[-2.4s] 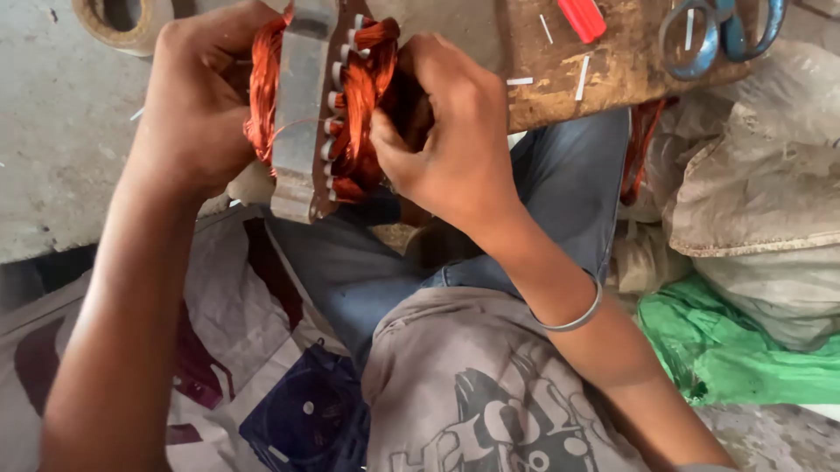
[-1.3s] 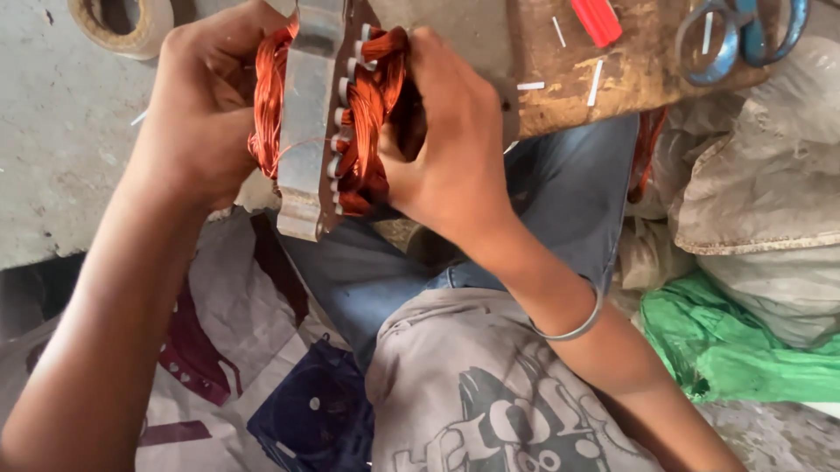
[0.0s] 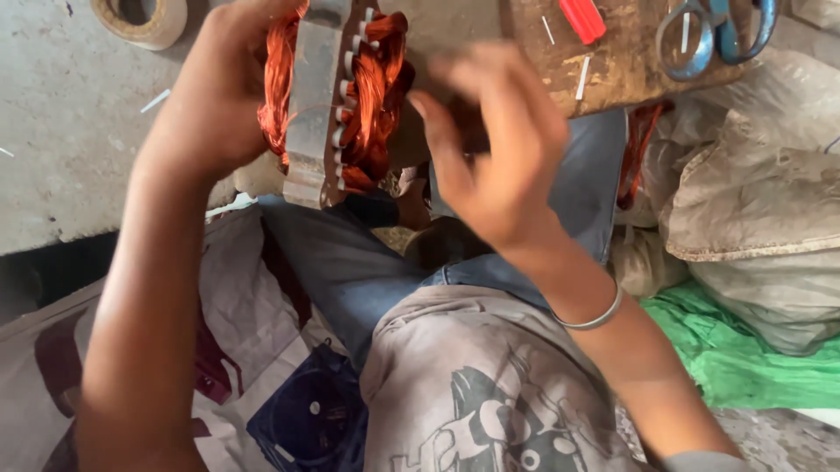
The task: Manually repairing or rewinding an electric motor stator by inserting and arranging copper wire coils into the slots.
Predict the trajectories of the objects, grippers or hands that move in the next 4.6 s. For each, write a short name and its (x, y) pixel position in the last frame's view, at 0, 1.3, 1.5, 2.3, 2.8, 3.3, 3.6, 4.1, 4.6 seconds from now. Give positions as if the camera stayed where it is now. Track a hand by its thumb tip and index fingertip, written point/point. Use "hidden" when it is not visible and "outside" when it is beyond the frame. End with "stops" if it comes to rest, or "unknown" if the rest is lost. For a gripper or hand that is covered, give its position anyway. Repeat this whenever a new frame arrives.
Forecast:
left hand: (346, 83)/(326, 32) (345, 78)/(327, 24) (344, 66)/(328, 24) (330, 93)/(338, 57) (342, 96)/(352, 41) (334, 73)/(336, 58) (339, 55)/outside (343, 80)/(342, 34) (245, 118)/(252, 101)
right hand: (414, 120)/(429, 66) (392, 114)/(408, 55) (379, 110)/(398, 75) (381, 114)/(409, 84) (388, 107)/(411, 74) (386, 106)/(413, 77) stops

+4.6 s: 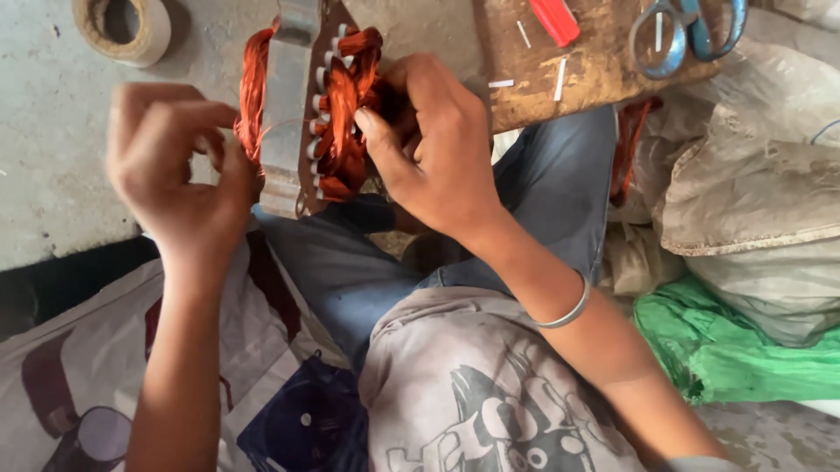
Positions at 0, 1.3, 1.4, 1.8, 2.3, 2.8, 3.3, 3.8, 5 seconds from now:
white insulation paper strip: hidden hidden hidden outside (479, 121) (448, 233) (437, 231) hidden hidden
red-handled screwdriver: (551, 13) (551, 13) (551, 13) outside (559, 35) stops
left hand: (225, 136)/(230, 119) (312, 148)/(307, 116) (298, 145)/(296, 107) (220, 190)/(216, 176) (419, 235)/(409, 210) (442, 238)/(439, 222) (421, 237)/(423, 222) (264, 99)/(216, 39) (314, 114)/(308, 29)
right hand: (364, 114)/(391, 90) (383, 125)/(404, 92) (377, 124)/(399, 72) (507, 29)/outside (508, 194)/(483, 192) (464, 221)/(462, 216) (442, 235)/(444, 217) (385, 138)/(369, 122) (378, 119)/(374, 106)

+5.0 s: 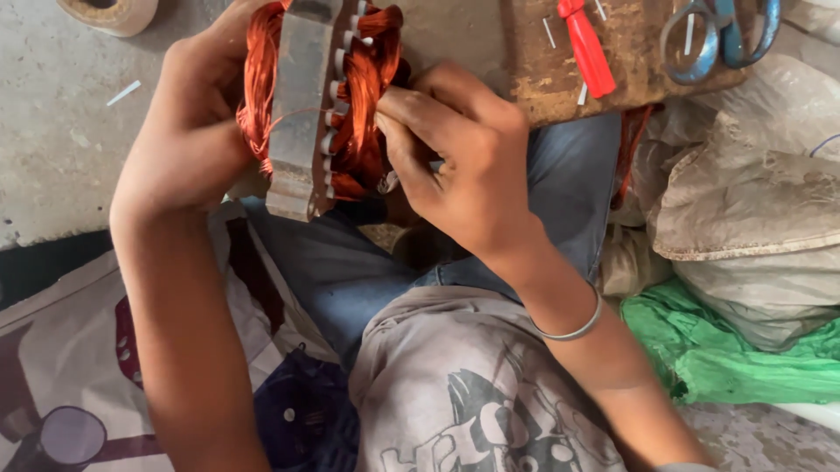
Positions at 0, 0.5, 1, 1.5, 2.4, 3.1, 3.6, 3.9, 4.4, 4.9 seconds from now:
motor stator with copper coils: (316, 100) (313, 93) (325, 97) (326, 104) (329, 101) (334, 95) (333, 105) (330, 96) (335, 101) (336, 99)
left hand: (322, 106)/(319, 12) (325, 92)/(310, 4) (313, 103)/(313, 54) (342, 100)/(335, 40) (340, 102)/(331, 36) (331, 100)/(320, 63) (337, 104)/outside (329, 93)/(324, 23) (326, 122)/(346, 28) (358, 74)/(344, 1)
right hand: (390, 114)/(387, 100) (385, 119)/(377, 94) (401, 114)/(396, 112) (394, 123)/(382, 101) (396, 136)/(400, 132) (390, 127)/(395, 109) (423, 123)/(410, 110) (439, 119)/(409, 104) (384, 135)/(386, 112) (450, 91)/(464, 59)

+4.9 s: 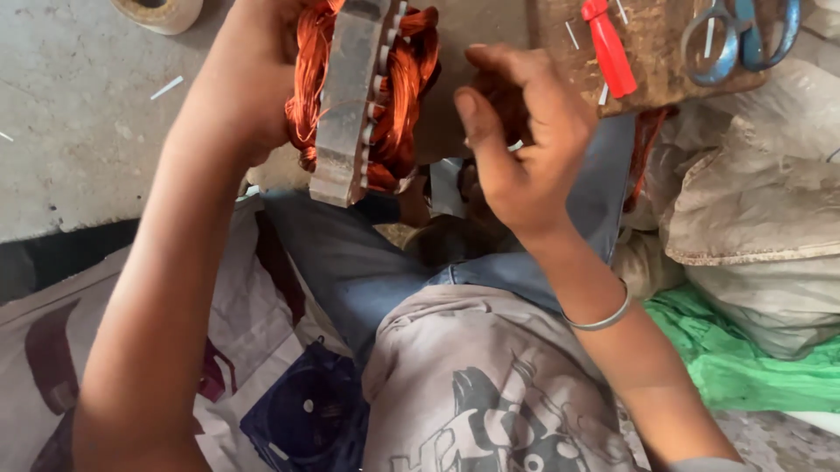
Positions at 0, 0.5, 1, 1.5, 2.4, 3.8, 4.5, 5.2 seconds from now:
motor stator with copper coils: (357, 94) (356, 87) (344, 88) (346, 92) (352, 94) (357, 69) (371, 64) (392, 69)
left hand: (380, 70)/(368, 1) (378, 70)/outside (291, 94)/outside (280, 196)/(315, 121) (399, 201)/(340, 110) (353, 38)/outside outside/(344, 18) (122, 15)/outside
right hand: (468, 88)/(481, 58) (417, 101)/(434, 56) (432, 124)/(454, 90) (442, 138)/(446, 124) (415, 168)/(409, 122) (438, 164)/(433, 121) (392, 208)/(396, 120) (414, 136)/(415, 139)

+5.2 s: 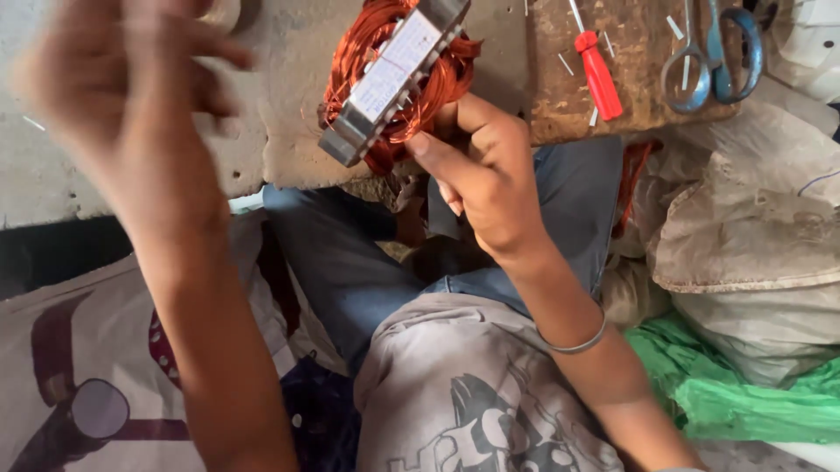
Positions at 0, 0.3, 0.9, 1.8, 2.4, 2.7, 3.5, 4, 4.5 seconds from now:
white insulation paper strip: hidden hidden hidden hidden (484, 46) outside outside hidden hidden
left hand: outside (307, 45)/(320, 35) (307, 66)/(295, 62) (324, 56)/(294, 74) (332, 81)/(352, 55) (344, 72)/(351, 56) (355, 82)/(356, 59) (364, 84)/(363, 75) (350, 66)/(364, 56)
right hand: (415, 134)/(416, 139) (432, 129)/(418, 97) (432, 134)/(431, 123) (438, 104)/(430, 81) (506, 61)/(511, 46) (494, 44)/(501, 11) (445, 145)/(437, 129) (436, 144)/(438, 132) (443, 150)/(429, 129)

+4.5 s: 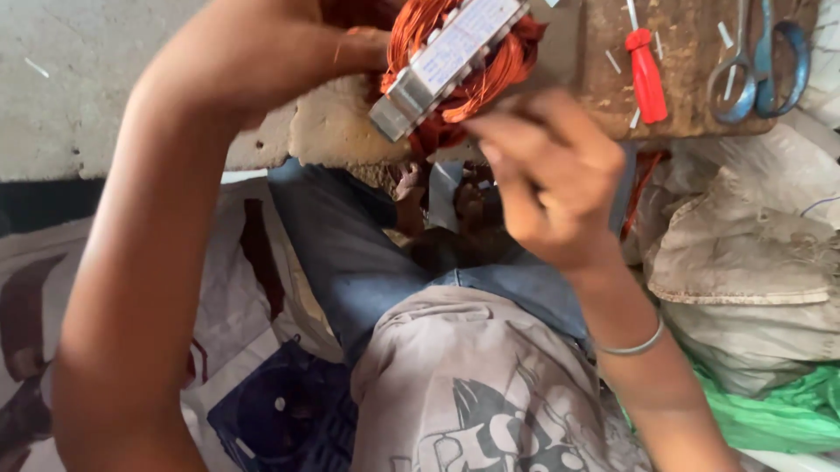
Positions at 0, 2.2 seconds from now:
right hand: (492, 139)/(485, 115) (507, 105)/(492, 100)

